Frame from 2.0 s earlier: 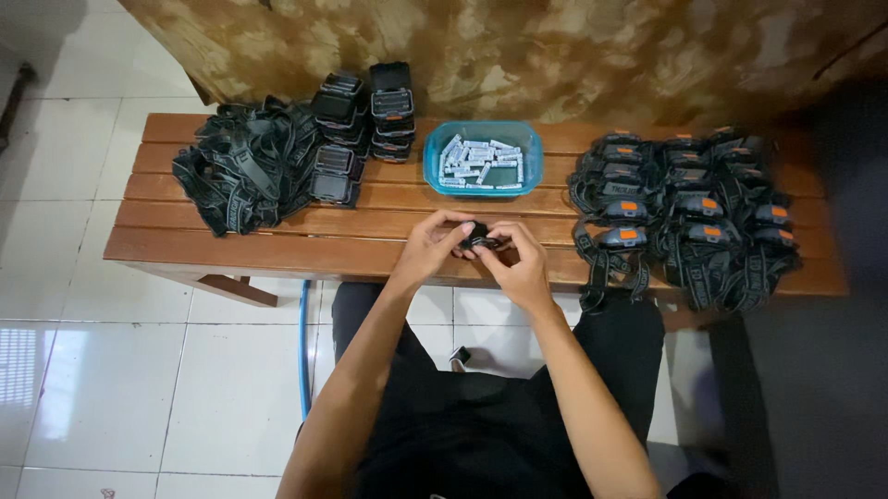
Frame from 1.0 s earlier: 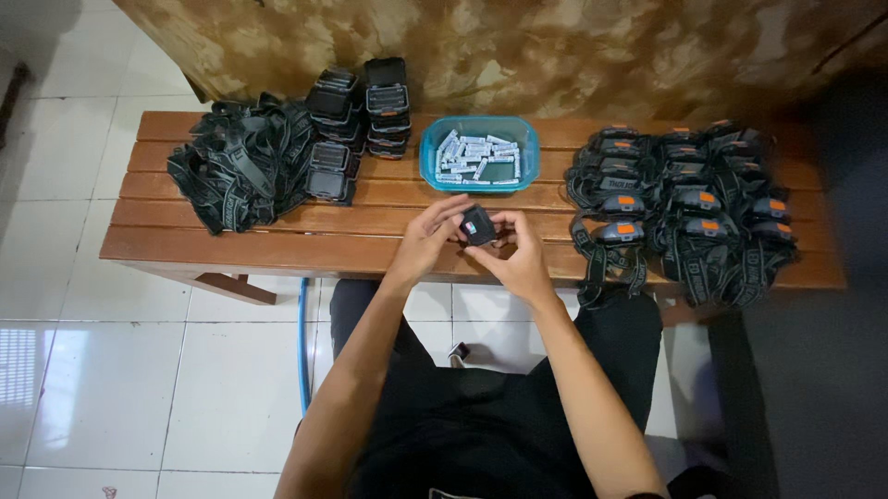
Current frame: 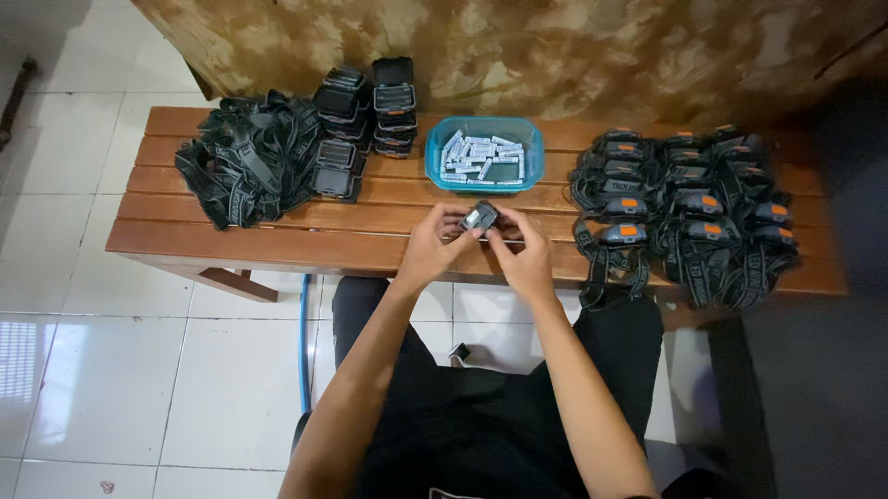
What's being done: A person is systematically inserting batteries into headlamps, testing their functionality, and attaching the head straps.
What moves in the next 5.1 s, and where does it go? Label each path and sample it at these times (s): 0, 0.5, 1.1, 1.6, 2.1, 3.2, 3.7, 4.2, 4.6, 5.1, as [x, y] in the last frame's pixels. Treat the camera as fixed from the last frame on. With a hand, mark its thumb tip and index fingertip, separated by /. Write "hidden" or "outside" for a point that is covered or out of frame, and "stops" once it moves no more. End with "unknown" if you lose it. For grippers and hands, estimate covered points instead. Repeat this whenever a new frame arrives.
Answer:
dark elastic head strap with lettering: hidden hidden hidden [263, 181] [186, 89] [507, 265] [491, 280] [547, 314] [535, 364] [540, 366]
left hand: [480, 231]/[468, 204] [479, 229]/[477, 205] [462, 220]/[453, 196] [287, 192]/[261, 178] [158, 57]/[175, 62] [489, 284]/[493, 254] [448, 262]/[447, 248] [507, 314]/[516, 283] [517, 332]/[517, 324] [517, 326]/[516, 360]
right hand: [486, 233]/[496, 211] [496, 230]/[489, 209] [492, 232]/[507, 200] [496, 233]/[513, 210] [501, 233]/[507, 215] [565, 267]/[558, 229] [545, 300]/[540, 255] [566, 307]/[528, 284] [574, 333]/[540, 290] [579, 328]/[548, 301]

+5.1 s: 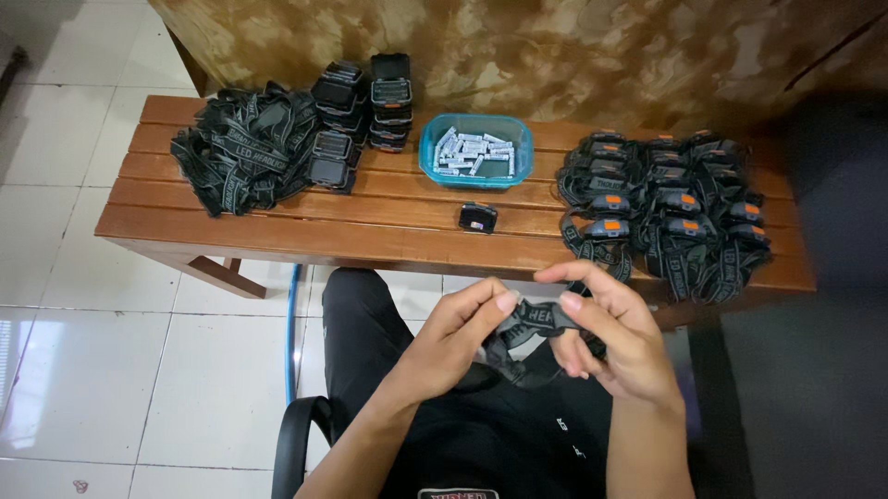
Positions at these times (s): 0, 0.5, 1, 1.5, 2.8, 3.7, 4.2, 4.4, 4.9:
dark elastic head strap with lettering: [530, 335] [526, 324] [505, 298] [478, 287] [477, 301] [478, 297] [518, 292] [492, 290] [517, 301]
left hand: [510, 296]/[508, 328] [489, 290]/[489, 321] [479, 282]/[480, 269] [417, 249]/[427, 228] [491, 303]/[500, 259] [414, 260]/[405, 229] [464, 279]/[480, 270] [435, 260]/[452, 253] [477, 299]/[478, 307]
right hand: [567, 300]/[538, 276] [587, 289]/[582, 272] [542, 321]/[537, 279] [538, 322]/[544, 285] [521, 332]/[532, 254] [517, 332]/[518, 273] [566, 280]/[606, 238] [530, 305]/[546, 252] [569, 275]/[575, 247]

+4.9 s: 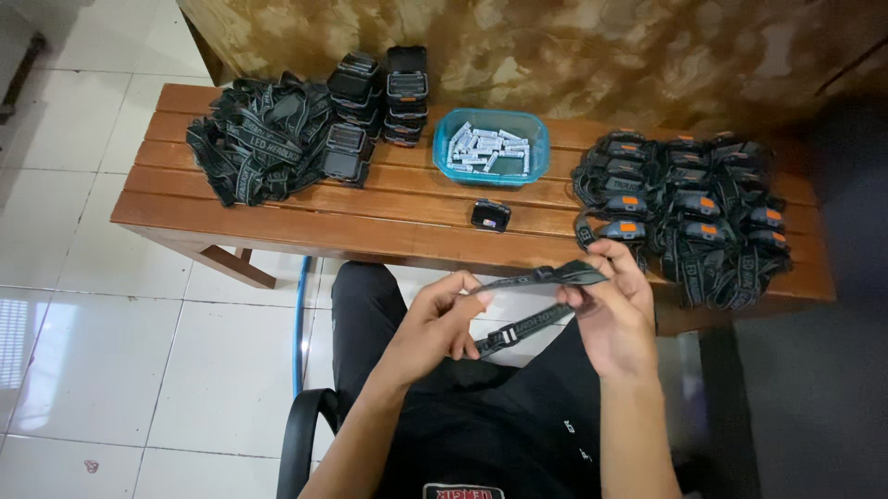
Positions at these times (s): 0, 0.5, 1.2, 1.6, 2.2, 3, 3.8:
dark elastic head strap with lettering: [530, 301] [507, 299] [510, 292] [500, 300] [509, 316] [517, 317] [477, 295]
left hand: [490, 297]/[491, 305] [459, 279]/[443, 287] [446, 274]/[430, 265] [452, 279]/[448, 256] [514, 333]/[515, 294] [481, 336]/[486, 275] [453, 272]/[444, 267]
right hand: [584, 276]/[592, 248] [559, 296]/[563, 270] [566, 322]/[596, 272] [540, 315]/[527, 317] [552, 301]/[538, 313] [568, 329]/[580, 317] [516, 333]/[524, 349]

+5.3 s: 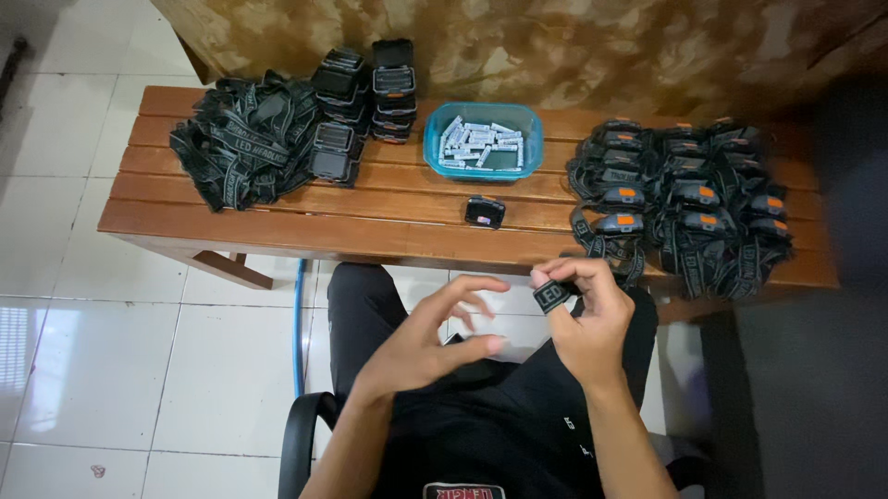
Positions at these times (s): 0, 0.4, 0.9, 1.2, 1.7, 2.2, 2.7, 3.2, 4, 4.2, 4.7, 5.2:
dark elastic head strap with lettering: [555, 297] [515, 325] [500, 316] [454, 300] [483, 312] [489, 238] [479, 247] [482, 242] [487, 245] [489, 246] stops
left hand: [503, 351]/[505, 286] [488, 318]/[484, 307] [488, 286]/[499, 298] [460, 278]/[455, 301] [479, 321]/[480, 290] [476, 228]/[474, 214] [463, 219]/[461, 187] [483, 196]/[481, 188] [482, 209]/[477, 190] [479, 208]/[478, 200] [475, 192]/[482, 212] [475, 199]/[484, 198]
right hand: [540, 273]/[555, 280] [540, 290]/[560, 281] [494, 326]/[502, 290] [480, 337]/[480, 301] [523, 302]/[498, 280] [509, 228]/[510, 218] [499, 224]/[511, 202] [492, 205]/[490, 199] [499, 217]/[503, 223] [500, 218]/[504, 223] [507, 211]/[508, 212] [504, 221]/[508, 223]

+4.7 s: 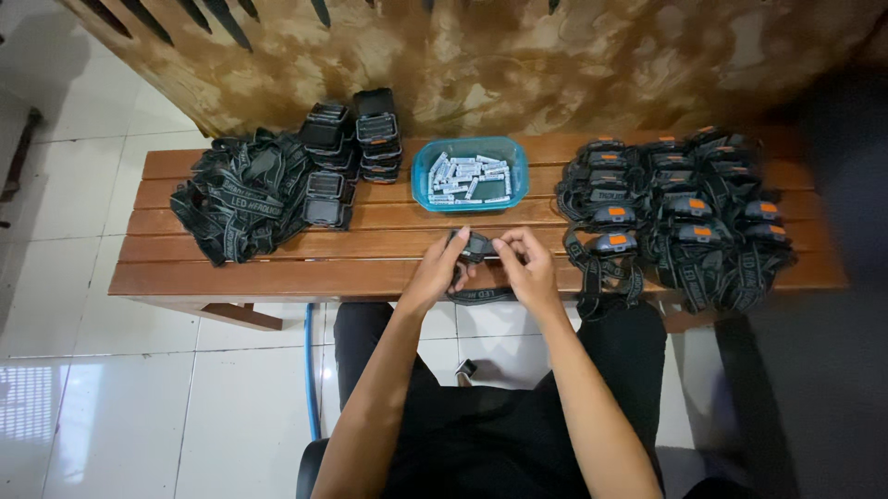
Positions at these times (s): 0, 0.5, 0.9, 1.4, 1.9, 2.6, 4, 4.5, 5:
black headlamp body with orange button: [470, 245] [467, 244] [494, 248] [504, 248] [507, 252] [500, 260] [505, 261] [522, 252] [510, 244]
dark elastic head strap with lettering: [483, 274] [488, 273] [488, 280] [487, 282] [487, 284] [483, 281] [488, 282] [477, 265] [455, 252]
left hand: [465, 228]/[474, 245] [465, 234]/[475, 231] [485, 248]/[484, 225] [498, 271]/[485, 237] [480, 251]/[484, 251] [466, 236]/[472, 238] [485, 248]/[482, 247] [475, 268]/[464, 239] [419, 241]/[410, 229]
right hand: [499, 242]/[499, 242] [496, 252]/[500, 254] [488, 254]/[491, 229] [501, 254]/[492, 225] [502, 260]/[495, 228] [486, 255]/[479, 251] [498, 257]/[487, 253] [515, 248]/[512, 229] [502, 236]/[496, 218]

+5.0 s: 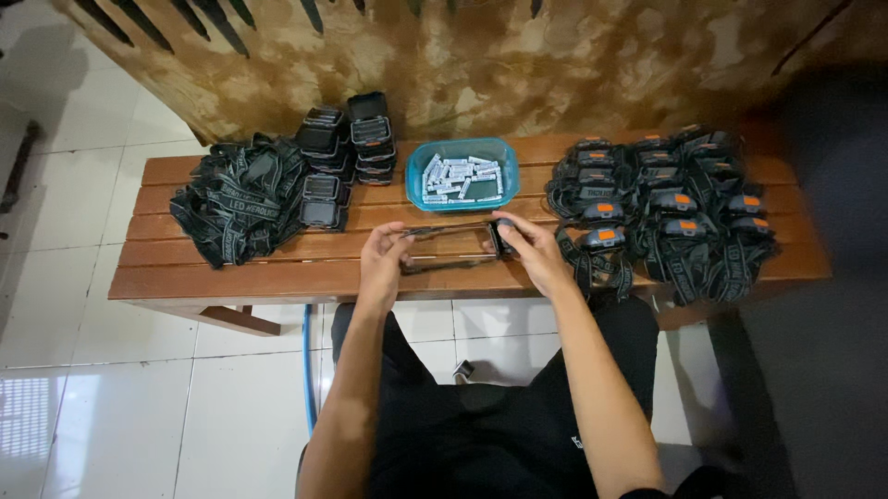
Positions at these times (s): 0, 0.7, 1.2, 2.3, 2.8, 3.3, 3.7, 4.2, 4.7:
black headlamp body with orange button: [501, 237] [502, 235] [495, 237] [489, 244] [527, 236] [532, 235] [528, 237] [522, 235] [513, 237]
dark elastic head strap with lettering: [448, 247] [444, 243] [464, 269] [456, 254] [480, 257] [464, 245] [459, 247] [476, 255] [466, 253]
left hand: [412, 238]/[404, 226] [409, 233]/[399, 223] [462, 243]/[465, 240] [455, 234]/[455, 233] [449, 260]/[455, 247] [423, 243]/[415, 227] [413, 244]/[404, 230] [462, 251]/[452, 236] [448, 255]/[434, 233]
right hand: [493, 229]/[487, 213] [504, 222]/[497, 209] [495, 232]/[502, 207] [468, 259]/[476, 227] [520, 230]/[509, 218] [520, 228]/[517, 212] [504, 237]/[510, 219] [510, 227]/[514, 213] [485, 254]/[498, 207]

